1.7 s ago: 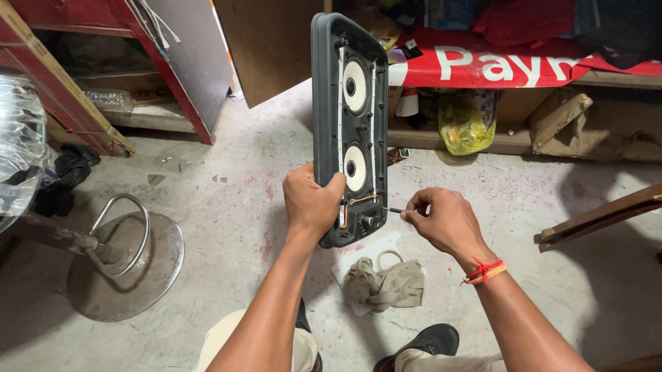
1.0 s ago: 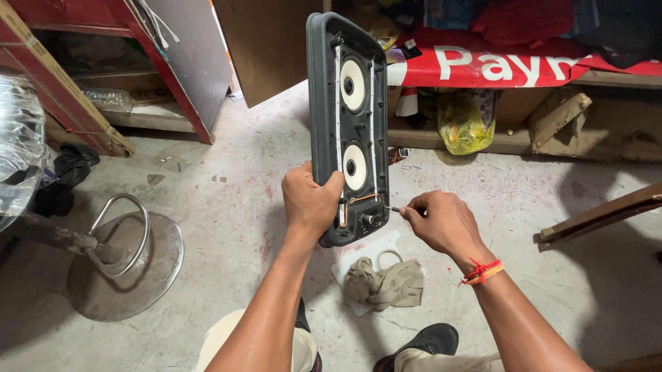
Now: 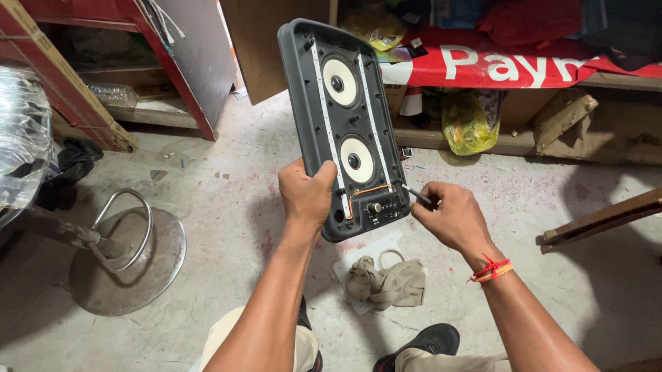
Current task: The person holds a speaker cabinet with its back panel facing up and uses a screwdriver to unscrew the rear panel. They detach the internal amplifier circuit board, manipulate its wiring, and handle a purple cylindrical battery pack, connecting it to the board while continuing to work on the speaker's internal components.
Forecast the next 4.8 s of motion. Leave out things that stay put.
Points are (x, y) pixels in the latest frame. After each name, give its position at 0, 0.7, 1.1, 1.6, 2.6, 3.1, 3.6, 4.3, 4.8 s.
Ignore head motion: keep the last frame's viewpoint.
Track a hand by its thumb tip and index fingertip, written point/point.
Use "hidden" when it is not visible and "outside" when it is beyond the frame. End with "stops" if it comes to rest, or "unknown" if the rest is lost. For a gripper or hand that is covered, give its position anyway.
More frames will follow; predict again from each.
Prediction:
black speaker cabinet panel with two white cones: (344, 126) (349, 135) (353, 137) (353, 124) (358, 124) (361, 125) (318, 114) (336, 118) (333, 116)
small black screwdriver: (420, 197) (427, 187) (505, 172) (368, 222) hidden hidden (434, 200) (413, 200) (406, 199)
green amplifier board with black control plate: (381, 209) (390, 204) (391, 190) (384, 153) (391, 150) (398, 153) (381, 166) (399, 181) (389, 184)
left hand: (328, 166)/(331, 179) (328, 165)/(333, 171) (323, 166)/(331, 165) (319, 161)/(334, 154) (326, 161)/(343, 155) (329, 158)/(344, 153) (312, 156)/(318, 154) (335, 160)/(337, 175) (335, 158)/(339, 169)
right hand: (412, 206)/(422, 206) (417, 191)/(413, 185) (485, 160)/(483, 166) (357, 216)/(357, 212) (357, 204)/(362, 205) (369, 206)/(367, 207) (408, 198)/(414, 180) (390, 205)/(399, 187) (385, 205)/(396, 187)

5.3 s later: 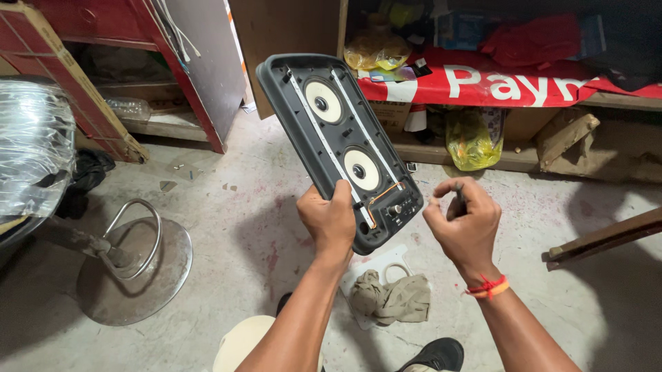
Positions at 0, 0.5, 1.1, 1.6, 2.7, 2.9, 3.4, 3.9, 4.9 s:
black speaker cabinet panel with two white cones: (340, 147) (342, 149) (343, 149) (345, 147) (363, 152) (364, 155) (366, 154) (369, 153) (376, 156)
small black screwdriver: (458, 203) (416, 219) (424, 213) (425, 213) (416, 228) (412, 231) (414, 234) (441, 238) (445, 242)
green amplifier board with black control plate: (400, 210) (401, 213) (409, 213) (408, 213) (396, 232) (396, 235) (403, 231) (414, 226) (415, 229)
right hand: (432, 198)/(438, 192) (395, 228)/(394, 205) (407, 215)/(406, 207) (408, 218)/(407, 203) (408, 245)/(398, 216) (407, 247)/(401, 218) (412, 244)/(409, 217) (425, 239)/(420, 212) (427, 243)/(422, 214)

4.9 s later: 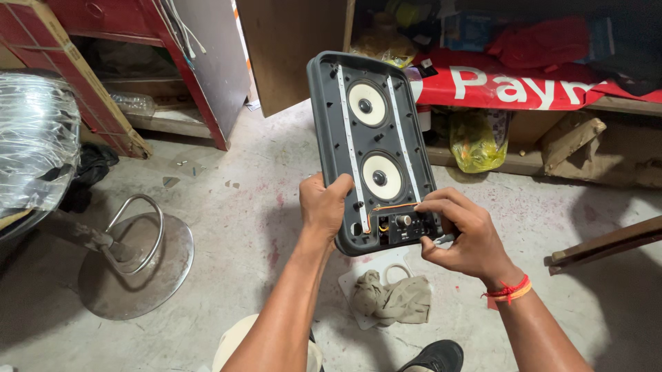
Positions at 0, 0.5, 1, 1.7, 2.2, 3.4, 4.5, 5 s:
black speaker cabinet panel with two white cones: (372, 151) (377, 154) (377, 152) (359, 119) (369, 120) (351, 123) (340, 135) (346, 127)
small black screwdriver: (444, 239) (456, 230) (462, 224) (448, 225) (429, 224) (441, 239) (446, 241) (452, 249)
green amplifier board with black control plate: (413, 226) (424, 216) (430, 215) (410, 212) (405, 216) (426, 216) (426, 214) (436, 215)
left hand: (349, 181)/(347, 194) (352, 180)/(353, 189) (353, 181)/(352, 193) (354, 183)/(358, 193) (362, 187)/(362, 198) (344, 183)/(348, 194) (333, 180)/(337, 193) (334, 179)/(339, 182)
right hand: (425, 240)/(419, 211) (436, 231)/(429, 205) (440, 230)/(435, 205) (429, 221)/(430, 206) (417, 210)/(418, 223) (445, 216)/(431, 225) (446, 216)/(431, 225) (451, 227)/(439, 227)

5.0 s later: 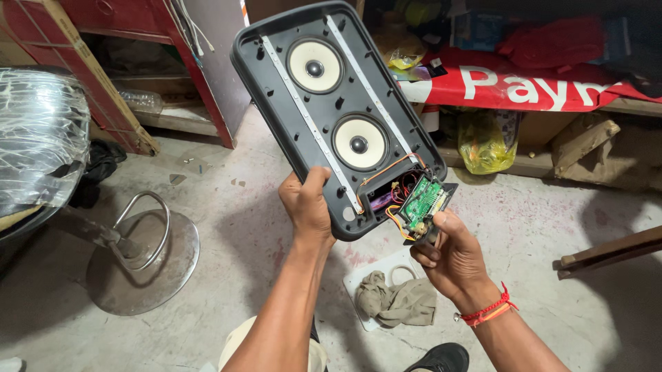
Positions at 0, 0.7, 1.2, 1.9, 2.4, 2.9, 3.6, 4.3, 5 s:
black speaker cabinet panel with two white cones: (337, 119) (353, 97) (386, 110) (386, 118) (381, 120) (386, 119) (372, 158) (369, 176) (388, 205)
small black screwdriver: (440, 239) (465, 228) (488, 224) (480, 225) (479, 227) (474, 226) (498, 228) hidden hidden
green amplifier board with black control plate: (425, 206) (424, 218) (429, 247) (425, 252) (425, 250) (422, 252) (428, 220) (431, 238) (430, 219)
left hand: (326, 170)/(331, 172) (316, 169)/(331, 162) (347, 178)/(355, 182) (345, 185)/(351, 193) (343, 180)/(347, 192) (347, 182)/(352, 192) (330, 177)/(341, 179) (344, 178)/(350, 186) (321, 141)/(358, 181)
right hand: (439, 217)/(428, 217) (507, 221)/(458, 215) (483, 204)/(460, 213) (472, 207)/(447, 207) (471, 206)/(449, 216) (465, 206)/(445, 212) (489, 198)/(483, 222) (405, 293)/(424, 195) (397, 267)/(421, 235)

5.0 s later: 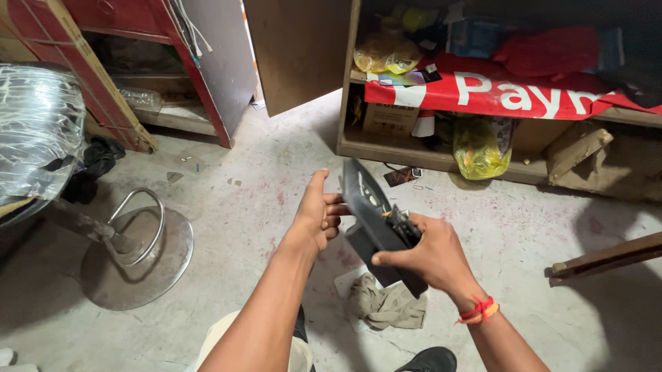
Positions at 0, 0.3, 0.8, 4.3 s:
black speaker cabinet panel with two white cones: (374, 217) (381, 245) (389, 265) hidden
green amplifier board with black control plate: (403, 227) (395, 224) (397, 241) hidden
left hand: (327, 170)/(353, 198) (322, 172)/(347, 195) (268, 217)/(257, 235) outside
right hand: (380, 260)/(398, 238) (373, 255)/(393, 248) (385, 282)/(403, 262) unknown

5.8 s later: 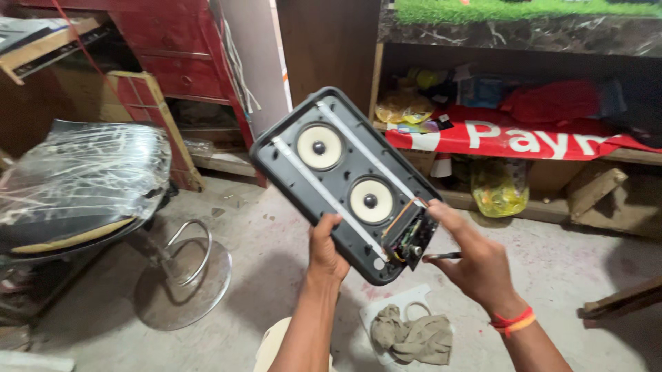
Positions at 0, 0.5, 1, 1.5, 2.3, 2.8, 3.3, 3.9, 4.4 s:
black speaker cabinet panel with two white cones: (346, 181) (346, 172) (336, 168) (339, 172) (328, 171) (323, 172) stops
small black screwdriver: (444, 256) (457, 242) (416, 239) (420, 239) (424, 239) (432, 241) (436, 238) (436, 241) (432, 242)
green amplifier board with black control plate: (416, 239) (418, 228) (398, 228) (401, 236) (403, 235) (411, 234) (415, 229) (417, 235) (410, 232)
left hand: (339, 213)/(348, 199) (336, 213)/(339, 194) (333, 215)/(334, 198) (338, 222)/(335, 206) (327, 218)/(325, 201) (320, 214)/(320, 196) (314, 213)/(323, 196) stops
right hand: (427, 257)/(435, 209) (424, 240)/(456, 204) (386, 264)/(420, 200) (387, 263)/(420, 211) (398, 265)/(417, 210) (406, 267)/(422, 210) (408, 267)/(428, 203) (398, 271)/(438, 207) (402, 269)/(431, 203)

